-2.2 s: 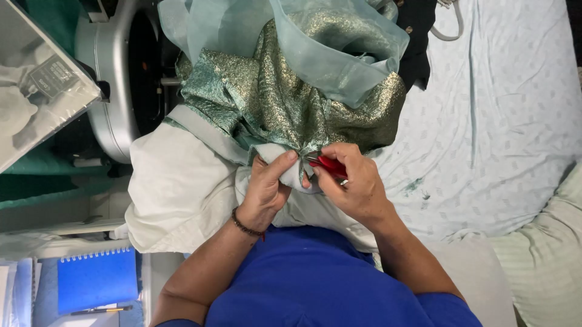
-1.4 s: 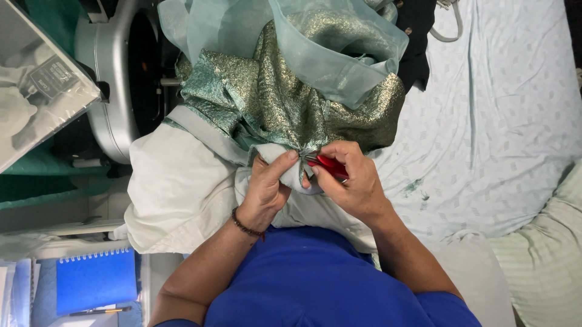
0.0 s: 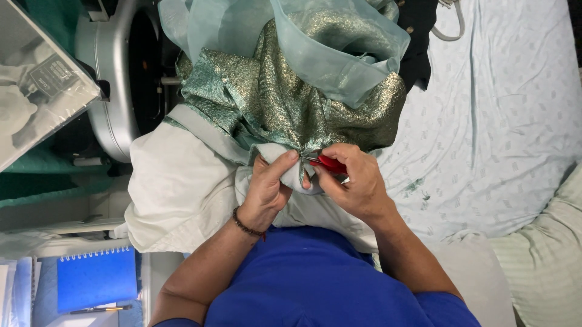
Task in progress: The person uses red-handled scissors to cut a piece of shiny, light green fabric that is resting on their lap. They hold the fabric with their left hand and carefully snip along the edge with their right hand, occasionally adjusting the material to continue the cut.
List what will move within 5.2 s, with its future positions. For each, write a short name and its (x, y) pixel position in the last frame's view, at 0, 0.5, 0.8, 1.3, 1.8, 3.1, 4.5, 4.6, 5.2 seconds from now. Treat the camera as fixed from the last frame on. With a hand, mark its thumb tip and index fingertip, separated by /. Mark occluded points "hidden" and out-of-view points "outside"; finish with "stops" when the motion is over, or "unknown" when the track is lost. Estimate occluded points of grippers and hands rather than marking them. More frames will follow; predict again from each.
red-handled thread scissors: (328, 163) (335, 173) (331, 160) (339, 151) (328, 165) (327, 166) (330, 153) (330, 149) (315, 145)
left hand: (300, 157)/(293, 159) (299, 156)/(292, 159) (301, 155)/(295, 160) (300, 157)/(290, 159) (299, 159)/(292, 158) (296, 160)/(291, 161) (287, 147)/(301, 145) (284, 148)/(297, 147) (281, 146)/(293, 140)
right hand: (317, 165)/(323, 152) (326, 177)/(337, 152) (318, 159)/(324, 138) (323, 148)/(332, 131) (317, 165)/(324, 150) (317, 168)/(323, 155) (307, 155)/(303, 152) (303, 156)/(297, 145) (295, 151)/(291, 148)

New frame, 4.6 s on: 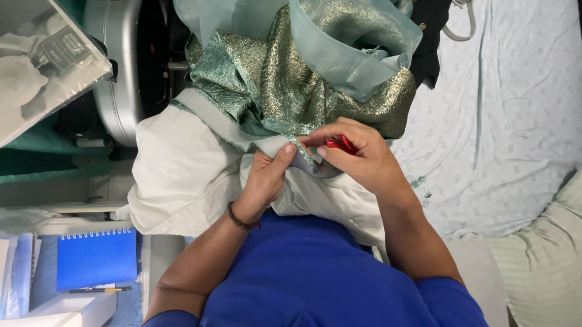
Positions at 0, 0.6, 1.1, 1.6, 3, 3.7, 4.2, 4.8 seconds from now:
red-handled thread scissors: (342, 144) (327, 140) (359, 126) (359, 136) (325, 144) (325, 150) (331, 160) (407, 179)
left hand: (294, 141)/(307, 141) (290, 140)/(303, 134) (282, 131)/(302, 148) (297, 140)/(296, 145) (304, 110)/(305, 116) (276, 113)/(278, 124) (253, 141)/(258, 152) (395, 178)/(402, 158)
right hand: (314, 150)/(309, 139) (306, 145)/(301, 142) (343, 130)/(343, 130) (342, 136)/(342, 137) (325, 150)/(319, 127) (320, 154)/(318, 135) (307, 151)/(308, 150) (387, 165)/(390, 159)

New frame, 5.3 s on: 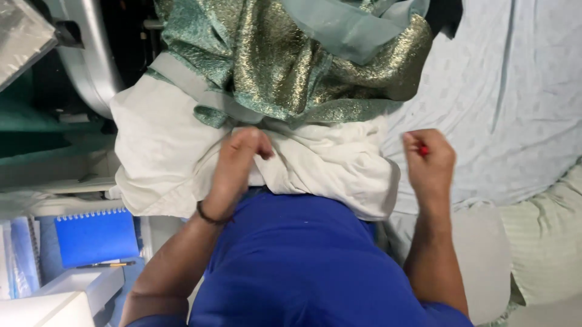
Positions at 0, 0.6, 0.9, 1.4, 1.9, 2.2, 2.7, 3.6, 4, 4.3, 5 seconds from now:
red-handled thread scissors: (423, 149) (365, 132) (384, 128) (360, 117) (413, 105) (418, 104) (398, 121) (355, 141) (334, 131) (359, 135) (387, 137)
shiny green-gold fabric garment: (291, 50) (291, 50) (280, 52) (291, 57) (292, 62) (296, 64) (278, 54) (275, 50) (284, 49) (286, 49) (291, 36)
left hand: (261, 130)/(272, 148) (208, 168)/(204, 166) (226, 165)/(234, 164) (201, 180)/(197, 170) (222, 177)/(231, 157) (249, 167)/(259, 157) (269, 107)/(270, 109) (282, 116)/(280, 113) (296, 123)/(293, 118) (314, 117)/(311, 103) (338, 116)/(335, 113)
right hand: (406, 136)/(408, 134) (353, 124)/(349, 119) (369, 126)/(367, 108) (353, 118)/(356, 102) (404, 93)/(396, 82) (411, 94)/(402, 81) (387, 115)/(385, 105) (335, 137)/(338, 126) (320, 140)/(322, 108) (344, 134)/(341, 116) (366, 124)/(366, 99)

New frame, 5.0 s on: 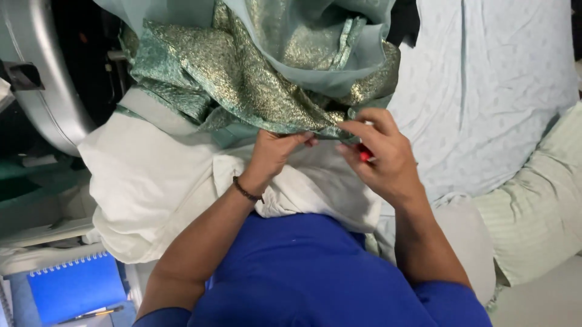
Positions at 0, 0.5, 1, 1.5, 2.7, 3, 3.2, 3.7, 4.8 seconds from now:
red-handled thread scissors: (364, 154) (343, 148) (354, 151) (356, 141) (346, 139) (345, 138) (345, 137) (342, 137) (337, 137)
left hand: (314, 134)/(312, 132) (311, 135)/(310, 133) (319, 136)/(318, 129) (322, 135)/(323, 134) (330, 136)/(331, 131) (330, 139)/(331, 130) (331, 138)/(330, 128) (329, 137)/(329, 124) (325, 135)/(328, 126)
right hand: (343, 143)/(341, 120) (325, 131)/(324, 132) (332, 141)/(332, 121) (348, 147)/(346, 121) (339, 142)/(337, 123) (337, 142)/(336, 123) (336, 141)/(336, 121) (334, 140)/(334, 122) (332, 138)/(330, 122)

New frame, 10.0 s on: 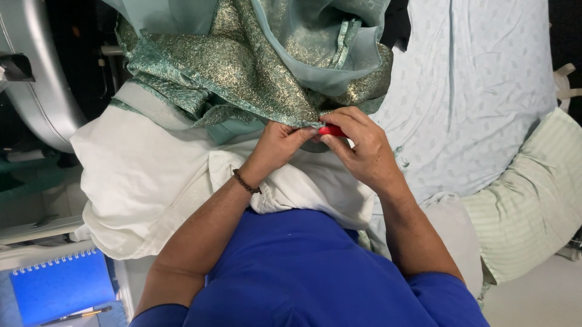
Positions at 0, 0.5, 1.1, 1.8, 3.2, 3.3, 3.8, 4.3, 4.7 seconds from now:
left hand: (317, 128)/(321, 134) (317, 129)/(321, 135) (317, 128)/(317, 138) (314, 131)/(314, 141) (309, 132)/(311, 135) (308, 132)/(305, 141) (308, 132)/(297, 146) stops

